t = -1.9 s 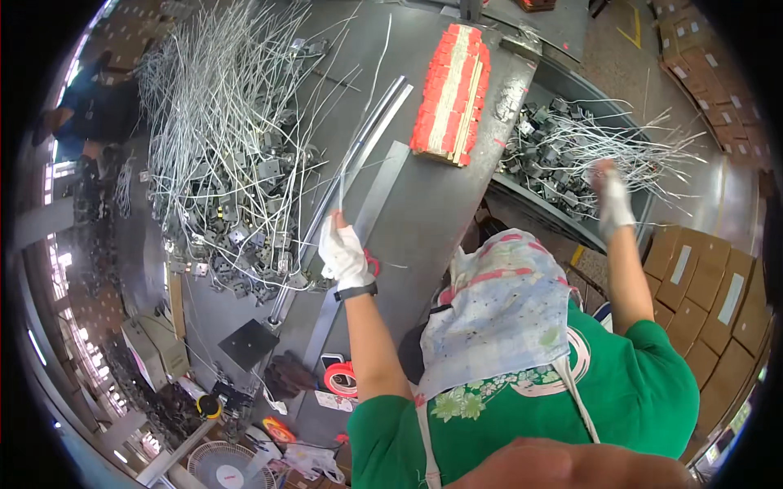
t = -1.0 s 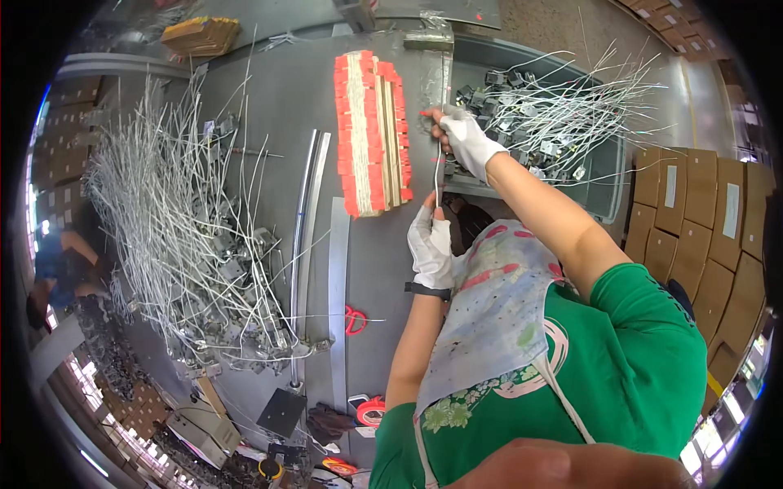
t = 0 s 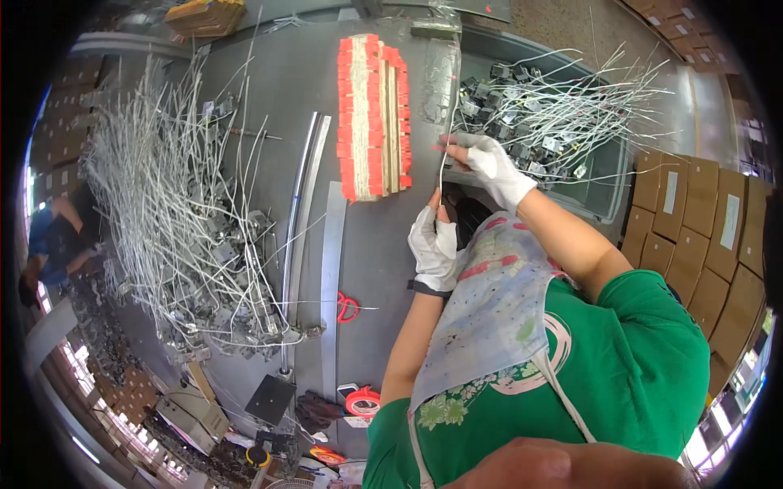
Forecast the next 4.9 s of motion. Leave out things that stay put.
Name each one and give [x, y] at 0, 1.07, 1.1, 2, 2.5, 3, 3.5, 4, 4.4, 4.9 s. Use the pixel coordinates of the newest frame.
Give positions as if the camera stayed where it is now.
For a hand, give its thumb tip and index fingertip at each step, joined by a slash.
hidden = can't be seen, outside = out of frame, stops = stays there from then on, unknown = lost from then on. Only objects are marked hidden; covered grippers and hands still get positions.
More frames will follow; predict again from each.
thermostat with long white wire: hidden hidden hidden [419, 210] [431, 176] [445, 172] [444, 169] [440, 180] [461, 211] hidden
left hand: [442, 207]/[435, 190] [323, 267]/[301, 267] [304, 276]/[282, 279] [405, 259]/[404, 238] [431, 196]/[428, 178] [440, 193]/[443, 172] [442, 192]/[442, 172] [435, 208]/[432, 191] [449, 237]/[455, 223] [290, 295]/[277, 288]
right hand: [451, 148]/[443, 143] [611, 100]/[606, 96] [620, 106]/[615, 103] [433, 110]/[423, 107] [445, 100]/[437, 96] [404, 59]/[407, 68] [459, 149]/[464, 144] [444, 158]/[450, 134] [468, 179]/[479, 153] [591, 105]/[583, 107]

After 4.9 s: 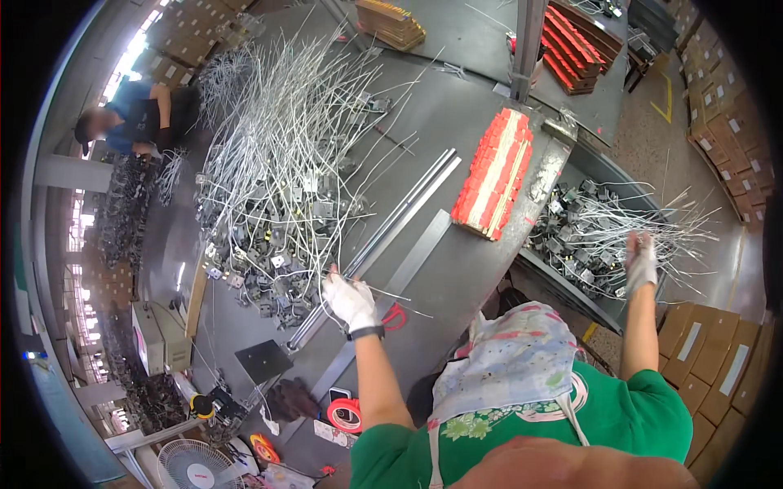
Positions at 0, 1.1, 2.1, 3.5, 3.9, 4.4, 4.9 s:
thermostat with long white wire: [339, 251] [389, 345] [504, 268] [524, 235] [519, 240] [525, 268] hidden
left hand: [346, 280]/[340, 267] [413, 378]/[405, 365] [488, 299]/[491, 283] [518, 249]/[524, 234] [514, 254]/[515, 242] [507, 282]/[512, 272] [422, 329]/[404, 318]
right hand: [646, 229]/[640, 231] [367, 309]/[372, 317] [532, 216]/[523, 204] [532, 226]/[534, 224] [528, 228]/[535, 218] [524, 277]/[547, 248] [655, 232]/[652, 232]

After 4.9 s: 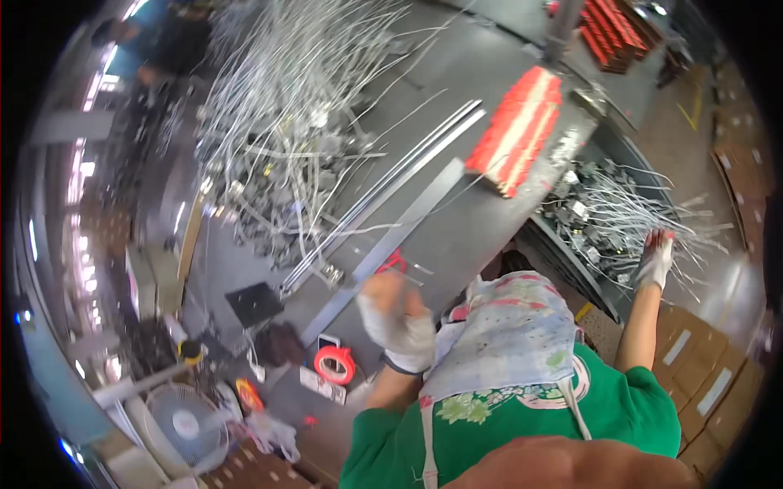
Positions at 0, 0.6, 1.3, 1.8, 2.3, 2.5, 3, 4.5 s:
thermostat with long white wire: hidden [439, 250] [533, 206] [539, 201] [534, 208] [533, 205] [528, 219] hidden
left hand: [424, 289]/[407, 275] [426, 288]/[433, 278] [513, 228]/[516, 217] [532, 212]/[537, 199] [531, 214]/[537, 200] [532, 212]/[538, 194] [524, 230]/[529, 203] [323, 246]/[331, 227]
right hand: [666, 229]/[663, 228] [484, 244]/[482, 216] [569, 153]/[557, 151] [572, 156]/[563, 163] [547, 195]/[538, 201] [544, 192]/[537, 198] [548, 213]/[551, 209] [503, 236]/[502, 211]

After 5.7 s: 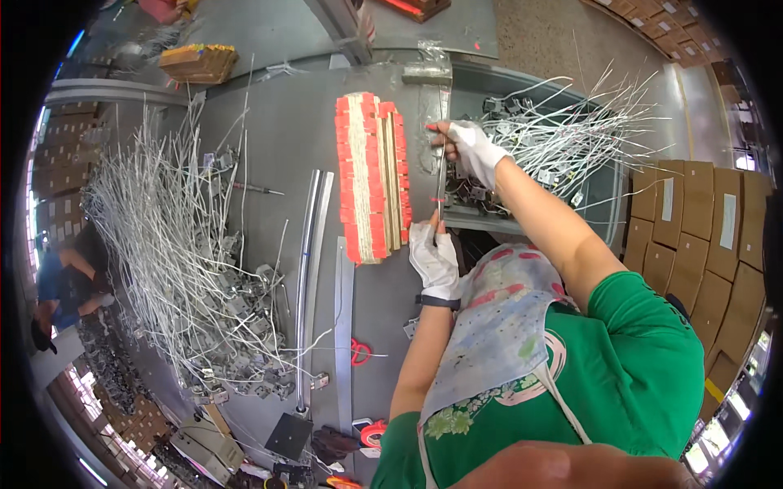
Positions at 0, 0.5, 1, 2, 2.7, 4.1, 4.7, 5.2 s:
thermostat with long white wire: [440, 202] [442, 212] [443, 234] hidden hidden hidden hidden hidden
thermostat with long white wire: hidden hidden hidden hidden [298, 343] [437, 220] [437, 221] [439, 230]
left hand: [441, 226]/[434, 212] [443, 224]/[440, 214] [437, 252]/[436, 239] [302, 351]/[281, 361] [334, 372]/[324, 360] [432, 242]/[431, 227] stops
right hand: [439, 124]/[433, 131] [451, 196]/[447, 202] [449, 226]/[437, 180] [600, 115]/[595, 115] [419, 317]/[404, 280] [396, 106]/[397, 109] [446, 180]/[445, 184] [441, 195]/[448, 183]

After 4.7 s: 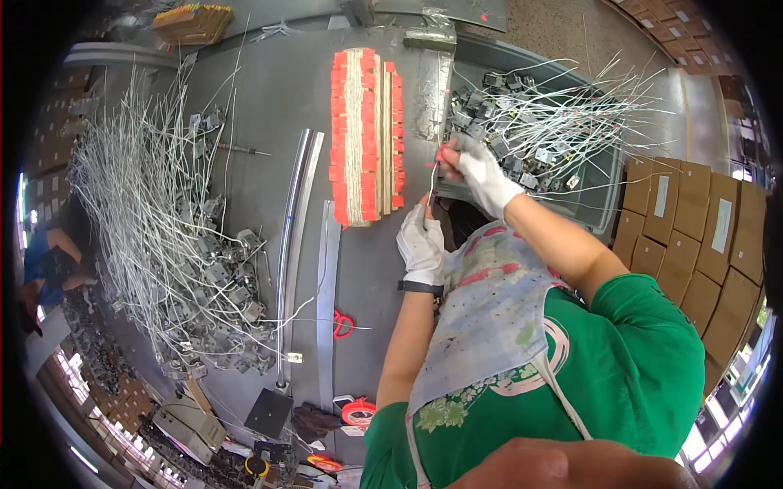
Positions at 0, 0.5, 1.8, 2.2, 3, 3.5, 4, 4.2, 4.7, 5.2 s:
thermostat with long white wire: [432, 189] [433, 198] [391, 294] [395, 313] [397, 327] [409, 346] [554, 176] hidden hidden hidden
thermostat with long white wire: hidden hidden hidden hidden hidden hidden hidden hidden [338, 331] [406, 247]
left hand: [427, 210]/[426, 194] [429, 216]/[428, 200] [397, 327]/[392, 307] [400, 331]/[394, 311] [385, 351]/[395, 324] [407, 346]/[409, 340] [336, 309]/[322, 306] [279, 336]/[259, 349] [382, 340]/[378, 338] [413, 274]/[409, 256]
right hand: [444, 147]/[443, 152] [438, 163]/[445, 152] [403, 300]/[415, 244] [400, 312]/[413, 243] [410, 327]/[428, 247] [420, 338]/[452, 324] [550, 165]/[606, 125] [632, 114]/[648, 114] [343, 340]/[330, 317] [400, 201]/[390, 192]

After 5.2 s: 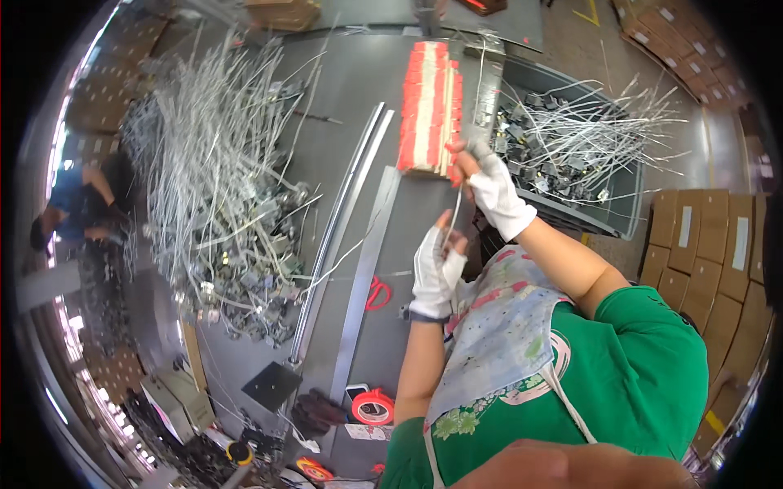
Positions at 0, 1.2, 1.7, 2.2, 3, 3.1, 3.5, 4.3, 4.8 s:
thermostat with long white wire: [458, 205] [484, 170] [479, 165] [466, 191] [428, 278] [424, 289] [418, 313] [425, 314] [428, 310]
left hand: [459, 239]/[457, 223] [481, 188]/[482, 174] [479, 188]/[476, 173] [472, 219]/[465, 201] [427, 305]/[421, 292] [423, 312]/[414, 301] [419, 333]/[418, 314] [432, 332]/[427, 317] [438, 329]/[427, 316]
right hand: [460, 154]/[451, 151] [495, 155]/[497, 153] [495, 149]/[502, 137] [492, 179]/[512, 134] [432, 269]/[444, 202] [426, 276]/[437, 209] [421, 304]/[430, 231] [431, 313]/[431, 237] [438, 307]/[443, 238]

